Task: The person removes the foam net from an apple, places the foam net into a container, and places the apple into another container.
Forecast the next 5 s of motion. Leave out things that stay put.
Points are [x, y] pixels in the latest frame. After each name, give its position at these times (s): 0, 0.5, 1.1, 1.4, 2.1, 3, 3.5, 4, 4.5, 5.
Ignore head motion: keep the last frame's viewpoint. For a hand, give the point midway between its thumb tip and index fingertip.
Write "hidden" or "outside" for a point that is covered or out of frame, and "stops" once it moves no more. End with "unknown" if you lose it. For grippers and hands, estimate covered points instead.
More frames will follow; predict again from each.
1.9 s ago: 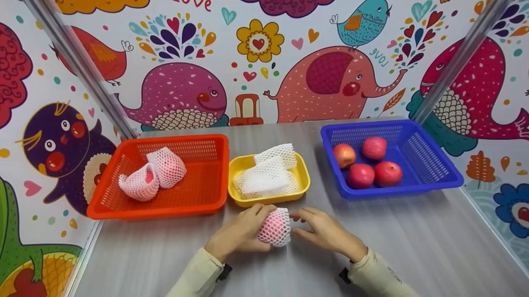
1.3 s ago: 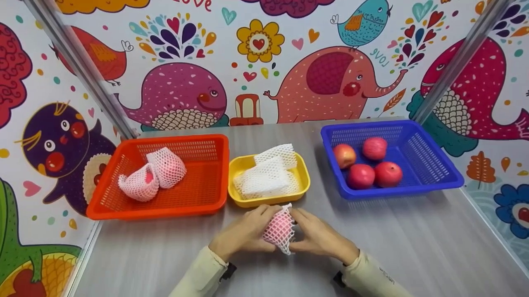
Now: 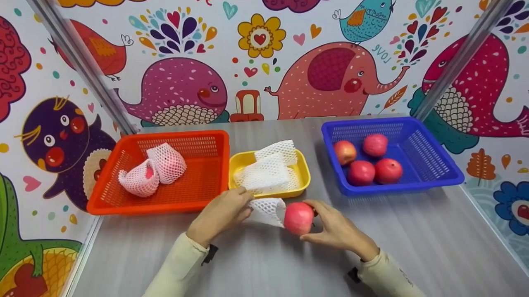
red apple: [298, 218] [300, 221] [300, 219] [299, 219] [301, 219] [305, 213] [355, 159] [371, 146] [368, 153] [371, 148]
white foam net: [268, 210] [259, 166] [269, 174] [269, 177] [263, 177] stops
left hand: [252, 210] [240, 168] [254, 181] [255, 188] [243, 193] [242, 207] [242, 211] [244, 217] [246, 218] [249, 216]
right hand: [301, 224] [303, 227] [302, 225] [303, 224] [304, 225] [309, 219] [357, 166] [373, 152] [370, 155] [360, 157]

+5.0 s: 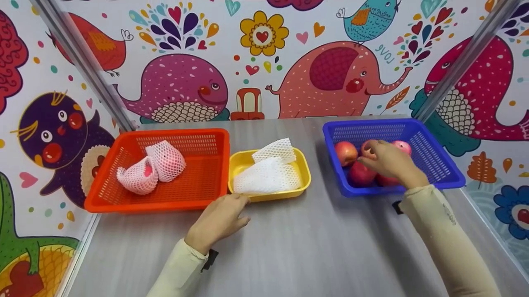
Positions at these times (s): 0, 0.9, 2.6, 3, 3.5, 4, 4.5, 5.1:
red apple: [140, 177] [140, 177] hidden [146, 175] [144, 177] [172, 171] [221, 188] [257, 212]
white foam net: [137, 179] [137, 179] hidden [150, 175] [148, 176] [176, 171] [225, 188] [261, 212]
right hand: [361, 158] [326, 196] [328, 210] [327, 211] [326, 212] [324, 214] [322, 216] [321, 218]

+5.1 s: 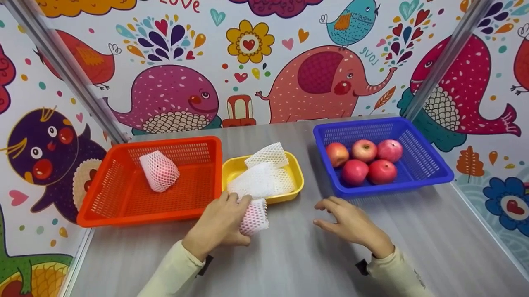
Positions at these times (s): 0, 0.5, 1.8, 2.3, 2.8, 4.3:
red apple: [250, 217] [263, 231] [268, 235] [274, 234] [277, 233] [309, 210]
white foam net: [254, 216] [268, 230] [272, 234] [277, 233] [280, 233] [267, 216]
left hand: [249, 223] [262, 238] [269, 238] [273, 237] [276, 235] [247, 229]
right hand: [315, 219] [314, 222] [307, 225] [291, 233] [283, 238] [311, 216]

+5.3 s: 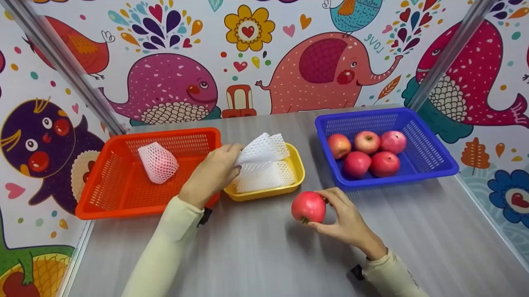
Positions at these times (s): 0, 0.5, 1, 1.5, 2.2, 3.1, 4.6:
red apple: [308, 207] [306, 209] [309, 209] [308, 208] [305, 209] [352, 163] [361, 157]
white foam net: [259, 151] [277, 171] [278, 172] [273, 178] [274, 191] [276, 195] [261, 226]
left hand: [242, 164] [263, 179] [262, 184] [252, 192] [254, 205] [259, 206] [246, 218]
right hand: [311, 214] [309, 215] [310, 215] [310, 214] [308, 214] [353, 166] [286, 208]

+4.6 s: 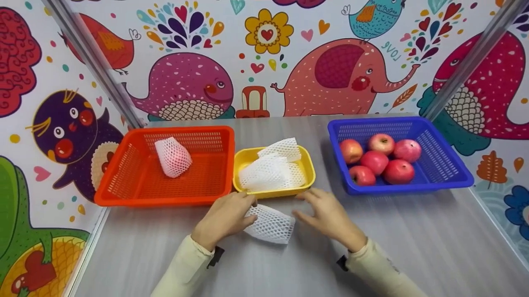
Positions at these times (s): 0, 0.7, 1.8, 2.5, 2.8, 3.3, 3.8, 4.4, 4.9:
white foam net: [269, 224] [268, 223] [291, 165] [298, 168] stops
left hand: [255, 215] [250, 219] [248, 221] [250, 220] [249, 221] [248, 217] [210, 169] [174, 155] [179, 162]
right hand: [295, 209] [277, 227] [301, 169] [312, 166] [315, 180] [320, 191] [321, 196] stops

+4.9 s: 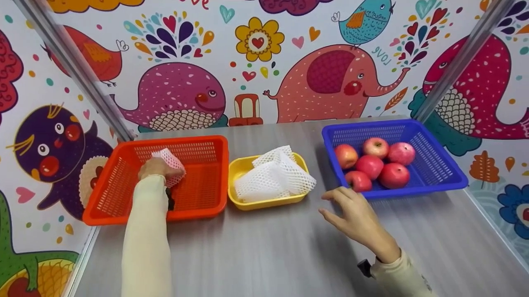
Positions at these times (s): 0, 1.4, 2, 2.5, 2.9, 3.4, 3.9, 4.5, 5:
red apple in white foam net: [169, 167] [229, 184] [272, 227] [278, 241] [279, 239] [280, 240] [282, 237] [283, 234] [289, 236]
left hand: [173, 175] [223, 192] [264, 236] [267, 247] [271, 241] [272, 243] [278, 238] [280, 238] [288, 239]
right hand: [321, 208] [320, 214] [320, 217] [318, 222] [315, 226] [312, 229] [303, 233] [294, 235] [292, 238]

